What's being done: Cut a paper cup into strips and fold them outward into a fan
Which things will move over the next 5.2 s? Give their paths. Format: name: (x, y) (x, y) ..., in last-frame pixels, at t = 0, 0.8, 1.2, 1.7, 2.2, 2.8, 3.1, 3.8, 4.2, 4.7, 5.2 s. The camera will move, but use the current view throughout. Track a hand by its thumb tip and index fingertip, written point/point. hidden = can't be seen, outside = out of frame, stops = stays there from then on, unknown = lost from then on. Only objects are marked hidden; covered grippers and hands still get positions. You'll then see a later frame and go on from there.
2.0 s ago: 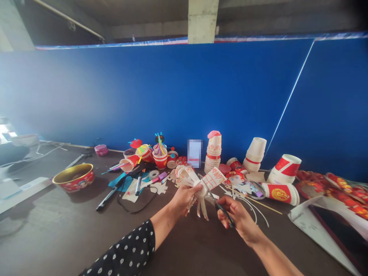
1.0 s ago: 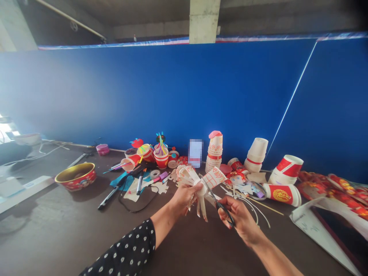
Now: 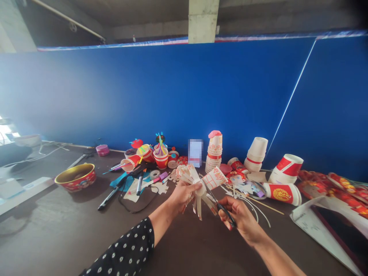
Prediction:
paper cup cut into strips: (200, 188) (199, 188) (198, 187) (203, 189) (203, 189) (205, 191) (215, 200) (218, 198) (222, 196) (218, 198) (219, 199)
black-handled scissors: (220, 206) (219, 206) (220, 207) (232, 203) (234, 207) (234, 215) hidden hidden hidden hidden hidden
left hand: (203, 183)/(201, 182) (202, 185)/(200, 183) (201, 183)/(198, 182) (204, 187)/(202, 185) (205, 186)/(203, 185) (207, 193)/(212, 189) (214, 206)/(223, 205) (214, 194)/(211, 196) (206, 184)/(200, 179) (212, 195)/(203, 190) (213, 194)/(204, 186)
right hand: (217, 209)/(219, 207) (220, 209)/(219, 208) (220, 209)/(219, 208) (237, 208)/(233, 198) (235, 211)/(235, 204) (226, 195)/(224, 205) (221, 198)/(223, 209) (222, 196)/(223, 207) (226, 194)/(226, 203) (222, 197)/(223, 206) (224, 196)/(224, 206)

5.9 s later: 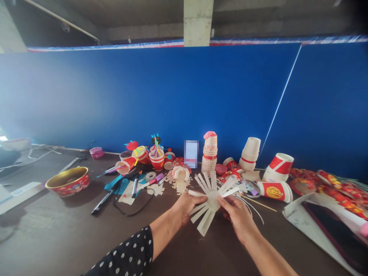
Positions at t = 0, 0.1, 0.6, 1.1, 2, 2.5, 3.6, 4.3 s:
paper cup cut into strips: (213, 200) (214, 201) (215, 201) (216, 202) (213, 197) (212, 198) (223, 193) (209, 216)
square scrap of cup paper: hidden hidden hidden hidden hidden hidden (200, 196) (195, 189)
left hand: (210, 198)/(207, 198) (210, 198)/(206, 199) (213, 205)/(208, 196) (212, 206)/(206, 197) (213, 204)/(208, 195) (214, 209)/(209, 196) (201, 207)/(204, 208) (215, 220)/(221, 213)
right hand: (218, 197)/(218, 203) (218, 197)/(219, 202) (219, 196)/(220, 202) (220, 196)/(222, 199) (213, 203)/(208, 199) (212, 203)/(209, 200) (225, 198)/(229, 198) (213, 222)/(217, 215)

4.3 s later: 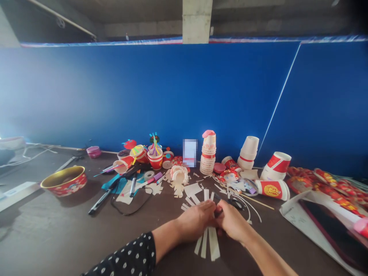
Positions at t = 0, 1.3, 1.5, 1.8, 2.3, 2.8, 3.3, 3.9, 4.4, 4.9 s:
thin wooden stick: (257, 201) (257, 201) (257, 201) (257, 201) (257, 201) (257, 201) (257, 201) (257, 201) (257, 201) (249, 198)
left hand: (213, 218)/(219, 211) (218, 250)/(211, 202) (217, 249)/(211, 202) (217, 249)/(211, 202) (213, 250)/(211, 199) (210, 263)/(215, 207) (205, 263)/(218, 219) (207, 239)/(212, 208) (205, 244)/(214, 216) (205, 247)/(215, 221)
right hand: (212, 220)/(215, 213) (205, 247)/(206, 211) (205, 249)/(207, 211) (205, 253)/(206, 211) (212, 238)/(207, 209) (209, 244)/(206, 208) (211, 245)/(208, 208) (210, 238)/(208, 206) (222, 203)/(219, 194) (248, 199)/(244, 199)

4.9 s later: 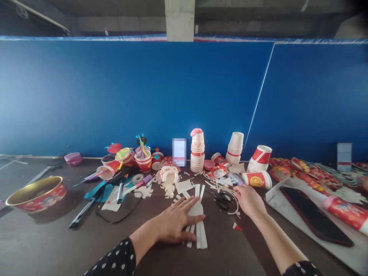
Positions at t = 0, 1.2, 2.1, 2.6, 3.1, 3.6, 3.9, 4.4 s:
paper cup cut into strips: (196, 209) (195, 204) (196, 201) stops
thin wooden stick: (237, 191) (234, 202) (222, 217) (222, 221) (221, 221) (222, 221) (223, 223) (227, 224)
left hand: (196, 244)/(206, 217) (195, 228)/(200, 225) (200, 238)/(199, 224) (199, 236)/(200, 227) (201, 235)/(198, 229) (201, 237)/(200, 229) (201, 233)/(200, 229) (198, 231)/(201, 229)
right hand: (236, 192)/(233, 193) (228, 200)/(226, 204) (220, 217)/(219, 222) (220, 220)/(218, 226) (220, 220)/(215, 224) (220, 220)/(212, 225) (214, 228)/(207, 226) (202, 229)/(205, 232)

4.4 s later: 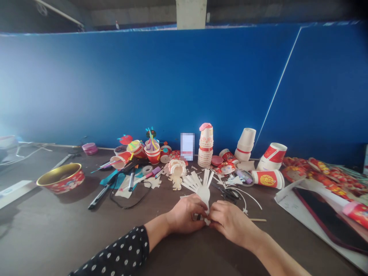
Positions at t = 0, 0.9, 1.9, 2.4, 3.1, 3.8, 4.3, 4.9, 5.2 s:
right hand: (209, 222)/(212, 224) (211, 221)/(212, 225) (212, 220)/(213, 227) (211, 219)/(213, 224) (213, 218)/(210, 222) (215, 216)/(211, 219) stops

